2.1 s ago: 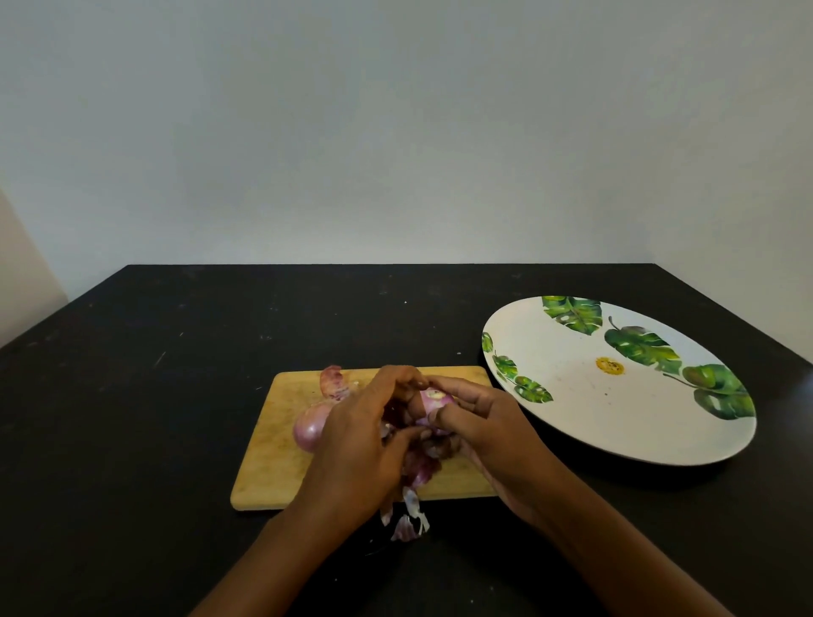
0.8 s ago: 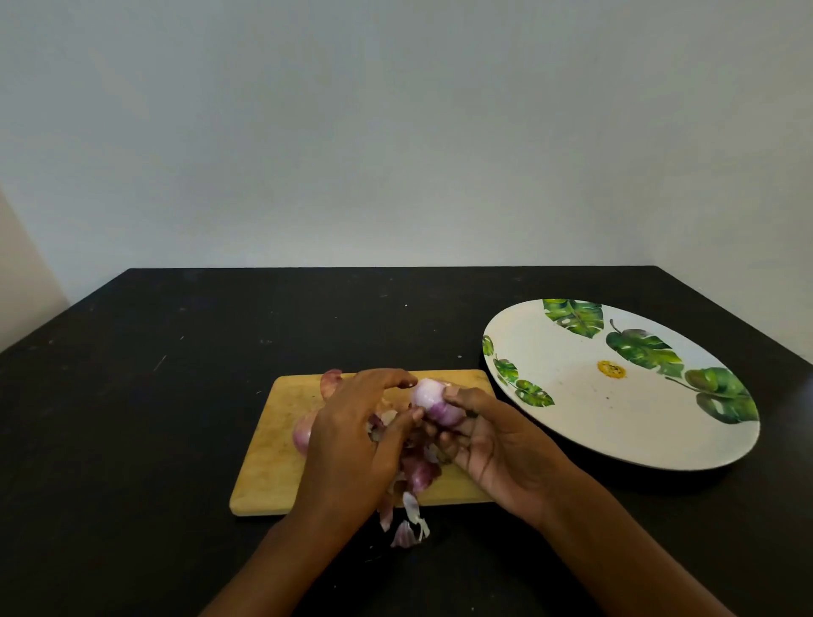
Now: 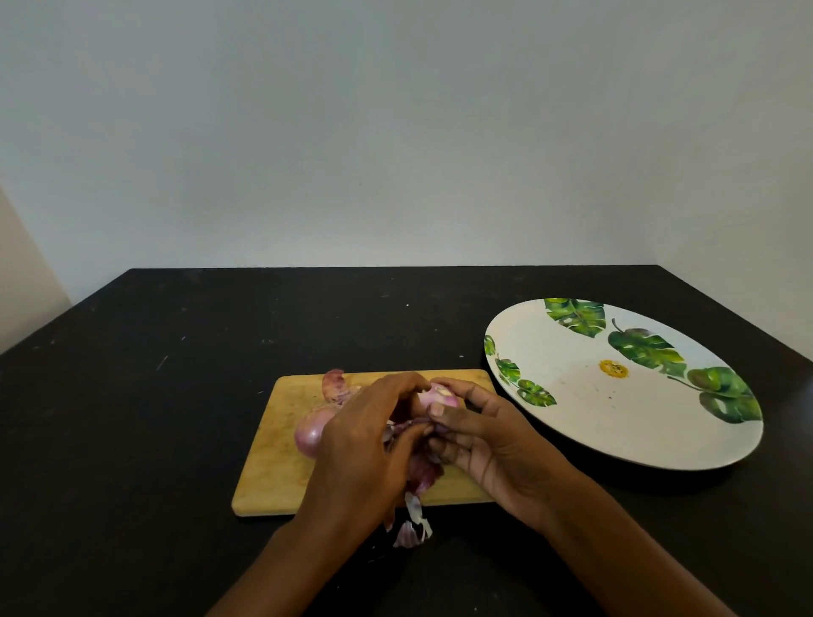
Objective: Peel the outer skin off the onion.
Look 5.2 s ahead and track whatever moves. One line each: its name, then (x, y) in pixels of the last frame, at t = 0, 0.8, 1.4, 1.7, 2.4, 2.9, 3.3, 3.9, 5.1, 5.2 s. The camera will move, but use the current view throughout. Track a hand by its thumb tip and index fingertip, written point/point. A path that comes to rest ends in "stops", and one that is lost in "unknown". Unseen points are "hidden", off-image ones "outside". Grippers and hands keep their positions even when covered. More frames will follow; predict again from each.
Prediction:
left hand: (429, 421)/(437, 374) (400, 395)/(416, 381) (425, 405)/(409, 370) (404, 401)/(396, 374) (386, 401)/(400, 410) (428, 402)/(415, 371) (431, 406)/(424, 379) (426, 409)/(421, 384) (427, 404)/(431, 372) (425, 400)/(435, 373)
right hand: (427, 417)/(421, 386) (454, 378)/(424, 389) (447, 380)/(418, 389) (439, 393)/(416, 386) (452, 381)/(418, 390) (455, 372)/(422, 382) (452, 370)/(415, 385) (452, 371)/(416, 384) (441, 384)/(416, 389) (441, 386)/(412, 389)

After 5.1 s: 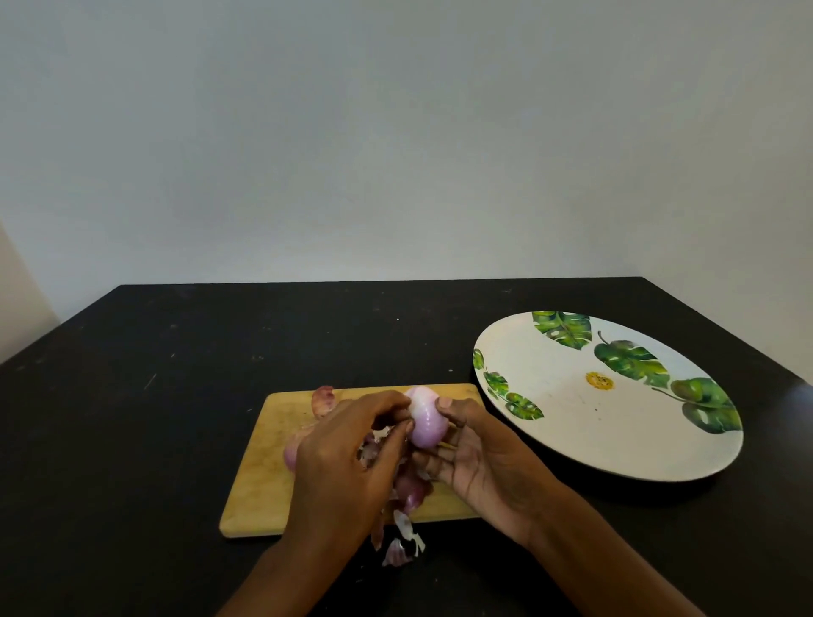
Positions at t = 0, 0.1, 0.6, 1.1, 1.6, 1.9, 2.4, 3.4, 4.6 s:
left hand: (413, 421)/(417, 389) (411, 417)/(420, 391) (382, 407)/(386, 428) (387, 403)/(378, 342) (405, 425)/(400, 398) (409, 432)/(398, 391) (410, 436)/(399, 402) (386, 420)/(388, 437) (383, 424)/(405, 424)
right hand: (428, 400)/(405, 405) (428, 402)/(401, 405) (449, 396)/(406, 403) (436, 393)/(413, 395) (427, 415)/(400, 398) (429, 418)/(394, 400) (430, 425)/(393, 403) (414, 414)/(402, 395) (423, 423)/(401, 406)

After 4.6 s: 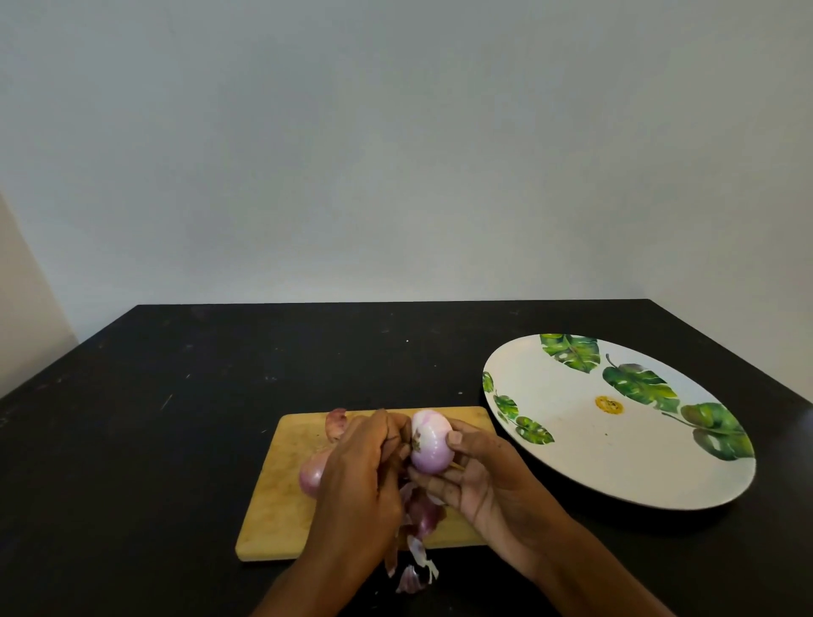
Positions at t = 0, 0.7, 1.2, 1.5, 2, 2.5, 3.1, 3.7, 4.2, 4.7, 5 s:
small red onion: (431, 440) (444, 433) (439, 439) (437, 445) (437, 440) (434, 443) (453, 416) (431, 435) (446, 425) (435, 441) (436, 441)
left hand: (398, 448)/(420, 450) (440, 453)/(415, 390) (431, 454)/(424, 399) (423, 456)/(430, 416) (433, 454)/(413, 404) (413, 446)/(408, 407) (403, 437)/(412, 437) (411, 442)/(402, 412) (386, 431)/(392, 420) (424, 448)/(418, 414) (421, 450)/(417, 419)
right hand: (437, 449)/(414, 431) (462, 418)/(430, 420) (450, 417)/(418, 429) (447, 423)/(416, 439) (449, 421)/(417, 429) (447, 424)/(416, 427) (478, 403)/(441, 412) (448, 419)/(416, 426) (426, 448)/(455, 393) (411, 465)/(452, 387) (410, 464)/(452, 384)

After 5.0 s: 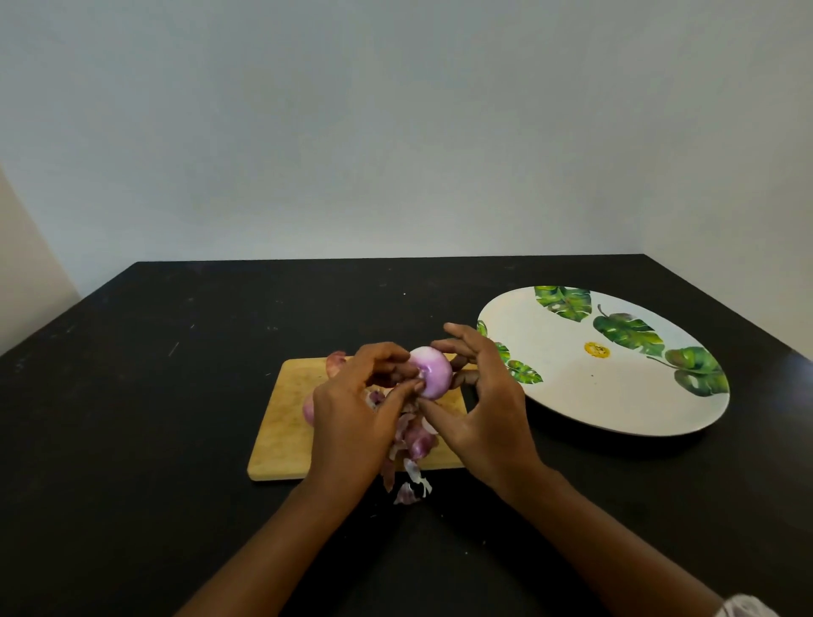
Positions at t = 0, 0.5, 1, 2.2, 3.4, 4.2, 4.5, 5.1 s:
small red onion: (429, 373) (428, 371) (429, 371) (410, 378) (419, 376) (423, 370) (423, 371) (416, 379)
left hand: (416, 381)/(411, 352) (414, 383)/(399, 338) (412, 380)/(384, 326) (392, 390)/(403, 392) (400, 378)/(406, 370) (412, 370)/(401, 338) (417, 374)/(406, 344) (393, 388)/(404, 395)
right hand: (405, 395)/(444, 321) (408, 394)/(438, 328) (407, 393)/(436, 332) (383, 395)/(431, 322) (401, 399)/(427, 332) (416, 394)/(437, 332) (411, 391)/(436, 330) (394, 401)/(419, 338)

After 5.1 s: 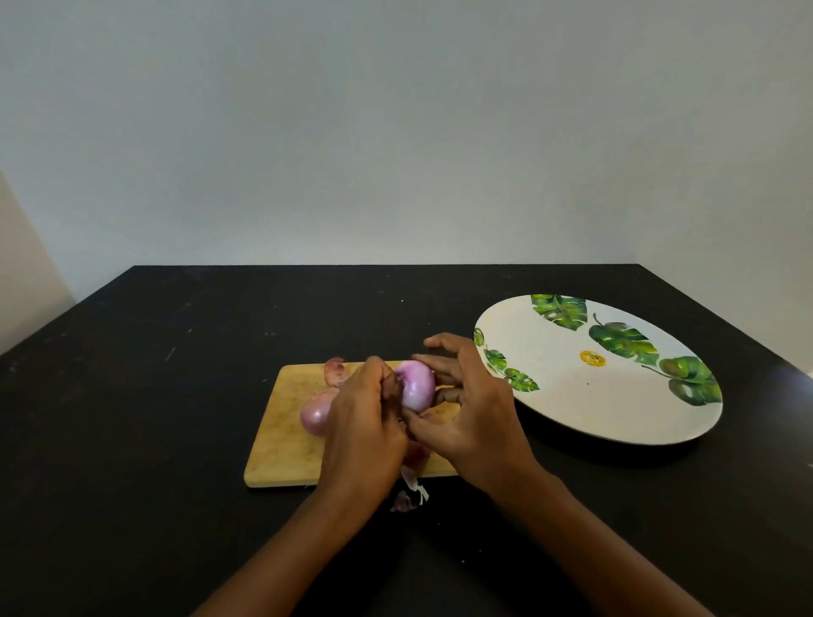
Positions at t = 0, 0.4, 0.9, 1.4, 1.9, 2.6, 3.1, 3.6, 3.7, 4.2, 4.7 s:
left hand: (391, 395)/(402, 402) (394, 397)/(412, 402) (407, 375)/(396, 344) (408, 380)/(408, 365) (408, 379)/(405, 366) (402, 386)/(404, 376) (403, 391)/(405, 385) (392, 379)/(390, 372) (403, 376)/(396, 363) (407, 385)/(404, 372) (398, 389)/(391, 375)
right hand: (392, 408)/(417, 345) (405, 391)/(435, 347) (412, 402)/(432, 346) (417, 413)/(431, 346) (422, 411)/(433, 348) (423, 408)/(432, 349) (421, 410)/(430, 352) (417, 410)/(427, 348) (422, 404)/(431, 347) (416, 412)/(427, 353) (411, 417)/(423, 353)

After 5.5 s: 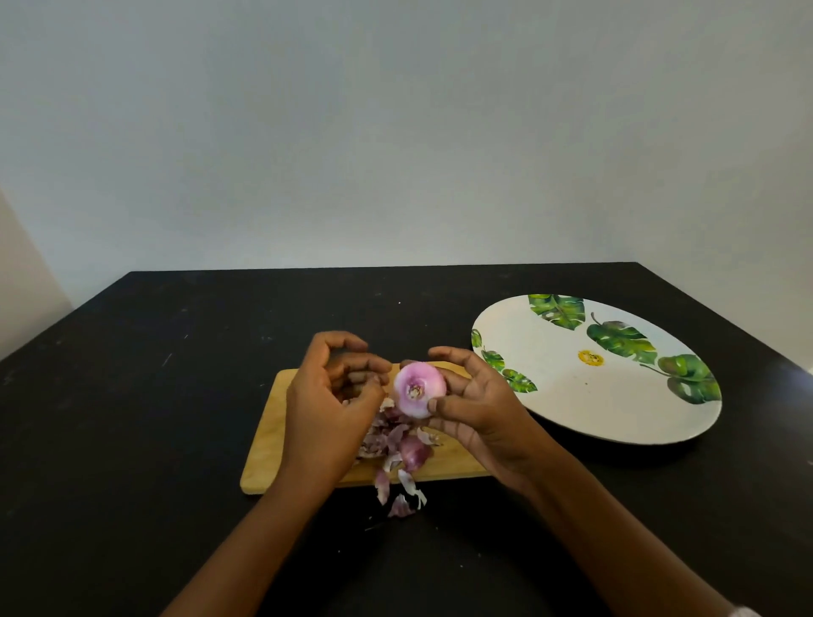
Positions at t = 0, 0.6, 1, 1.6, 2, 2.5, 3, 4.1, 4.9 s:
small red onion: (419, 389) (415, 396) (413, 400) (414, 391) (409, 396) (405, 404) (415, 395) (411, 409) (415, 390)
left hand: (383, 375)/(372, 350) (399, 394)/(390, 362) (385, 382)/(376, 365) (406, 384)/(401, 364) (399, 397)/(391, 376) (399, 406)/(377, 390) (407, 389)/(400, 367) (373, 391)/(372, 388) (380, 388)/(381, 353)
right hand: (420, 406)/(424, 358) (409, 417)/(420, 362) (404, 423)/(417, 369) (409, 412)/(421, 356) (404, 422)/(418, 358) (400, 434)/(394, 377) (403, 420)/(405, 368) (405, 430)/(394, 381) (415, 406)/(409, 360)

